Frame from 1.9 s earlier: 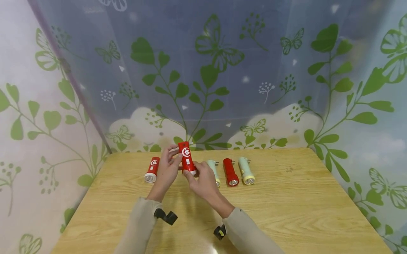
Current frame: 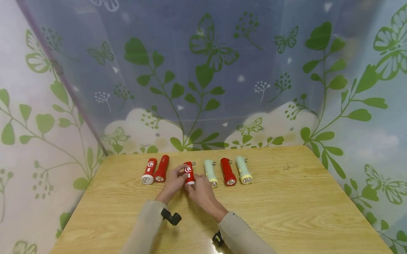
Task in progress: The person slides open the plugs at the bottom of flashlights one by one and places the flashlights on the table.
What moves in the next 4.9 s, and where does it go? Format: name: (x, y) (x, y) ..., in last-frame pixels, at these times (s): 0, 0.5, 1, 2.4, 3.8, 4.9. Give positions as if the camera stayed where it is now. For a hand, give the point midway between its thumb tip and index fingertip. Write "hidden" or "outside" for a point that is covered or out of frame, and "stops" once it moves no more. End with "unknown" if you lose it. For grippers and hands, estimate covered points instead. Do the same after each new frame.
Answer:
left hand: (189, 168) (190, 169) (191, 169) (193, 168) (185, 169) (152, 188)
right hand: (189, 179) (191, 180) (191, 180) (192, 179) (194, 166) (171, 158)

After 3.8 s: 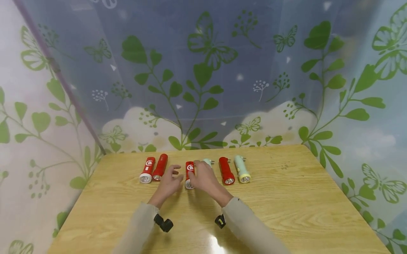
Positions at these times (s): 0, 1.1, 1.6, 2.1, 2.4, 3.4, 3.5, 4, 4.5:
left hand: (183, 169) (150, 187) (146, 188) (151, 178) (155, 170) (163, 157) (164, 156) (167, 157) (169, 156)
right hand: (192, 165) (169, 157) (164, 162) (166, 163) (169, 163) (187, 166) (188, 167) (195, 167) (200, 164)

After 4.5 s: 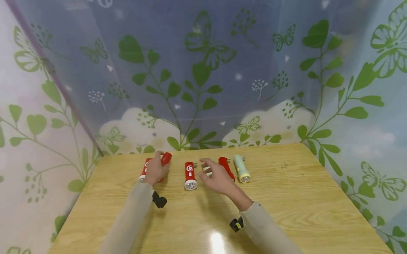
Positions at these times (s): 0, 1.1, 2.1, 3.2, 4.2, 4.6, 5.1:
plain red flashlight: (163, 163) (166, 163) (173, 167) (181, 168) (182, 170) stops
left hand: (168, 156) (170, 153) (174, 156) (181, 157) stops
right hand: (199, 165) (202, 152) (195, 145) (181, 149) (182, 152) stops

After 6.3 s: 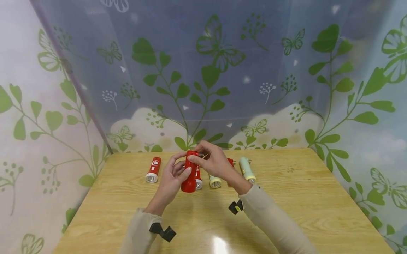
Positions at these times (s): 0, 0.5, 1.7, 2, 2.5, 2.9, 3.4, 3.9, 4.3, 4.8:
plain red flashlight: (190, 171) (190, 172) (175, 164) (174, 166) (175, 170) (175, 172) (178, 174) stops
left hand: (190, 159) (190, 160) (172, 153) (172, 155) (172, 160) (173, 161) (176, 164) (178, 165) stops
right hand: (192, 155) (191, 156) (181, 171) (178, 177) (177, 180) stops

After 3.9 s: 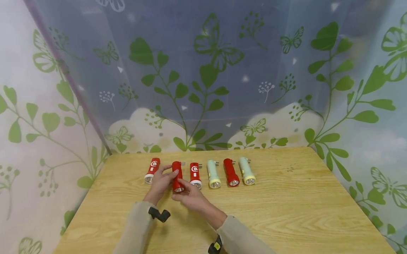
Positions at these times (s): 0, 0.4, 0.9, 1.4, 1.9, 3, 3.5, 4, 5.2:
red flashlight with white logo and rim: (153, 170) (153, 170) (153, 170) (153, 170) (153, 170) (153, 170) (153, 170) (154, 169) (143, 167)
left hand: (177, 166) (178, 167) (178, 167) (178, 167) (178, 167) (164, 158) (155, 156) (157, 161) (147, 158)
right hand: (177, 183) (177, 183) (177, 184) (177, 184) (177, 184) (186, 170) (191, 172) (199, 174) (201, 170)

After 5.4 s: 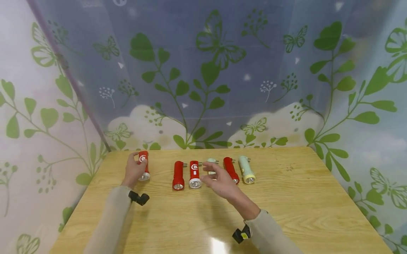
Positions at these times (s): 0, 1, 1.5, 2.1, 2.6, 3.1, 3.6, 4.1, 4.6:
red flashlight with white logo and rim: (144, 165) (162, 163) (171, 166) (178, 171) (181, 173) stops
left hand: (146, 154) (162, 150) (172, 154) (181, 157) (186, 158) stops
right hand: (202, 168) (206, 152) (200, 150) (190, 151) (184, 153) stops

